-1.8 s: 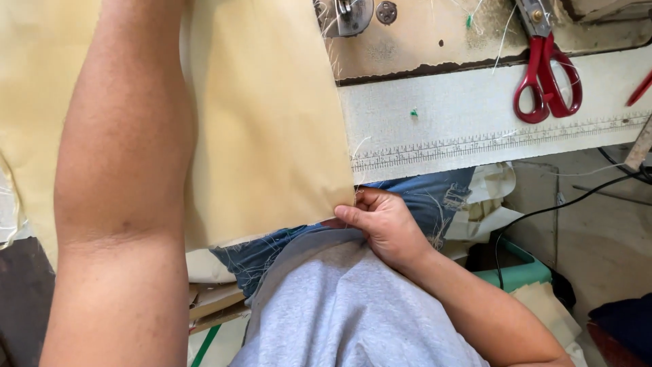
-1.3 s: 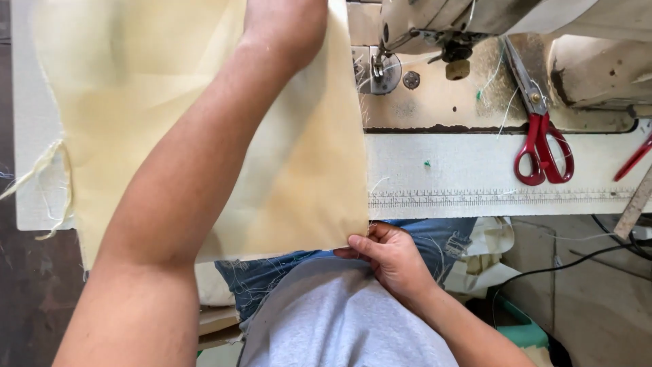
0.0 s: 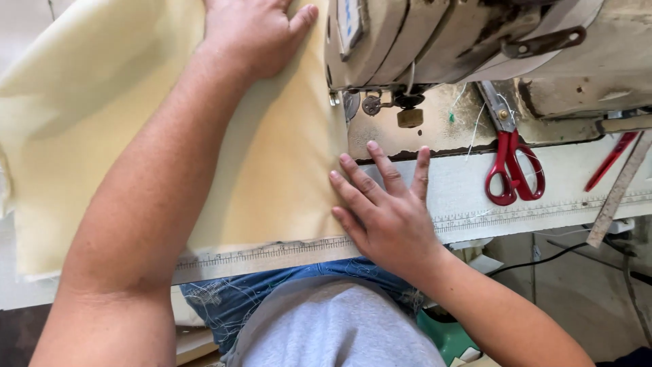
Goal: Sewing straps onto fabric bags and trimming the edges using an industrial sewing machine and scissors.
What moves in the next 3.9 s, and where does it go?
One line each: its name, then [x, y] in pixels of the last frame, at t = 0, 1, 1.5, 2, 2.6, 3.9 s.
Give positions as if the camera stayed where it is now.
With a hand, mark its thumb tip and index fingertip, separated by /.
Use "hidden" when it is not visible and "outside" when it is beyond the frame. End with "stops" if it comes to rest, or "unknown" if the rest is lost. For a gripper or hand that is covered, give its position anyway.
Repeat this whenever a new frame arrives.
pale yellow fabric bag panel: [183, 112] [187, 123] [191, 100] [208, 134] [145, 197] [145, 197]
off-white fabric piece: hidden hidden hidden hidden [155, 294] [130, 274]
right hand: [332, 210]/[329, 177] [331, 198]/[328, 164] [340, 197]/[338, 164] [347, 192]/[347, 158] [235, 298]/[237, 294] [237, 301]/[240, 296]

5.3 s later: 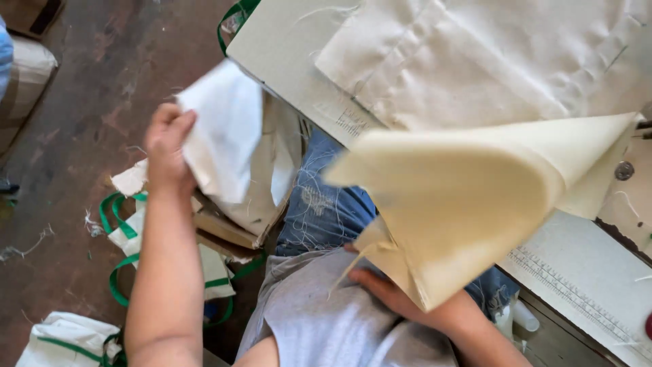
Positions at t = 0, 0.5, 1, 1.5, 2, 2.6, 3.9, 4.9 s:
pale yellow fabric bag panel: [479, 194] [544, 80] [560, 62] [560, 62] [443, 66] [465, 64] stops
off-white fabric piece: [224, 127] [223, 42] [368, 91] [333, 118] [300, 176] [245, 126] [245, 126] hidden
left hand: [194, 115]/[187, 122] [355, 173]/[331, 184] [401, 171]/[399, 164] [345, 135]/[281, 46] [279, 165]/[279, 167] [307, 122]/[308, 128] [309, 138]/[304, 139] [362, 208]/[358, 198]
right hand: [358, 270]/[357, 237] [440, 105]/[470, 61] [418, 114]/[445, 66] [364, 113]/[359, 115] [352, 143]/[370, 83] [349, 144]/[375, 85] [348, 136]/[370, 82] [541, 251]/[524, 242]

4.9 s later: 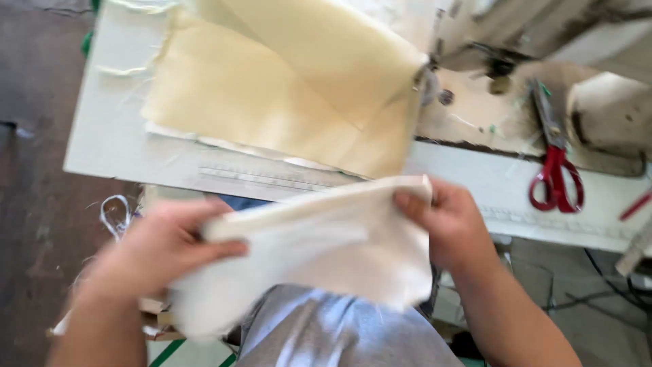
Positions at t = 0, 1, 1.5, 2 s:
pale yellow fabric bag panel: [290, 87] [290, 87] [311, 76] [319, 34]
off-white hemmed fabric piece: [311, 245] [309, 301] [411, 262] [449, 282]
left hand: [244, 249]/[239, 242] [318, 297]/[346, 278] [319, 69]/[317, 63] [445, 220]/[475, 147]
right hand: [394, 206]/[387, 204] [376, 303]/[361, 245] [479, 305]/[492, 311] [484, 273]/[451, 269]

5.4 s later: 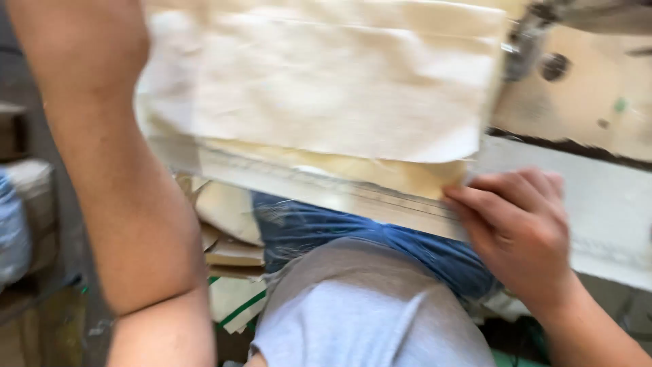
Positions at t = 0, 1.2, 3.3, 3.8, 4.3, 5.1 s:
pale yellow fabric bag panel: [336, 61] [332, 17] [325, 1] [234, 139] [234, 139] hidden
off-white hemmed fabric piece: [331, 82] [333, 88] [293, 76] [308, 77] [332, 87] [320, 91]
right hand: [450, 195]/[452, 194] [473, 184]/[471, 181] [499, 203]/[460, 199] [500, 199]/[457, 196] [501, 193]/[461, 198] [504, 193]/[460, 199]

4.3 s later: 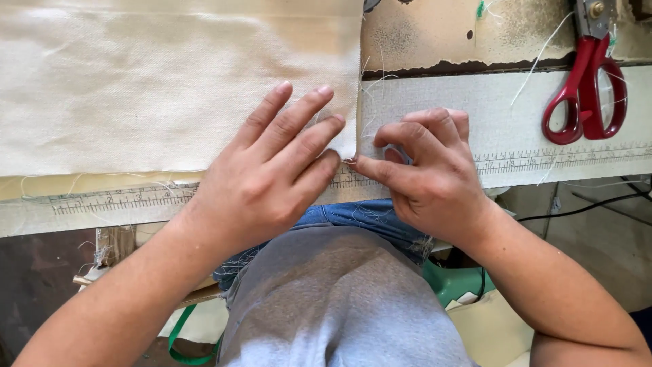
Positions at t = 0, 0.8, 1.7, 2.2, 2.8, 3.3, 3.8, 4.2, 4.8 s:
pale yellow fabric bag panel: [81, 185] hidden hidden outside outside outside outside outside outside
off-white hemmed fabric piece: [173, 82] [161, 90] [168, 91] [161, 95] [170, 91] [171, 83] [142, 84] [123, 81] [123, 73]
left hand: [332, 160]/[326, 161] [334, 166]/[338, 153] [340, 158]/[339, 146] [315, 2]/[302, 10] [336, 48]/outside [352, 60]/outside [354, 83]/outside [354, 77]/outside [355, 70]/outside
right hand: [388, 148]/[353, 165] [389, 147]/[352, 166] [384, 150]/[348, 153] [389, 149]/[351, 154] [347, 152]/[351, 142] [381, 37]/outside outside outside [407, 6]/outside

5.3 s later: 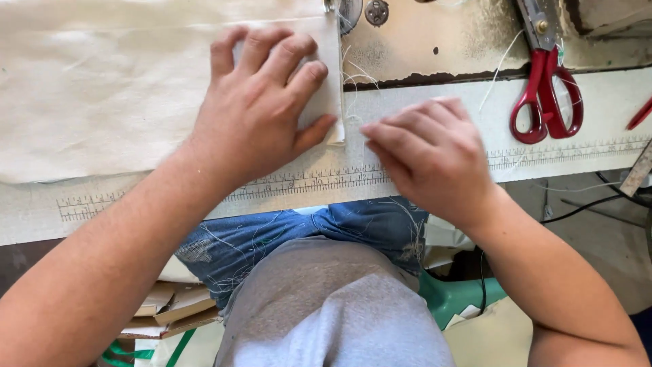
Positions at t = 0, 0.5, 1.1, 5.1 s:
off-white hemmed fabric piece: [163, 87] [152, 83] [162, 62] hidden
red-handled scissors: [543, 53] [543, 53] [543, 53] [343, 118]
left hand: [334, 118]/[315, 71] [327, 113]/[320, 55] [324, 130]/[316, 31] unknown
right hand: [367, 139]/[367, 129] [357, 150]/[336, 140] [359, 144]/[335, 126] [375, 200]/[410, 175]

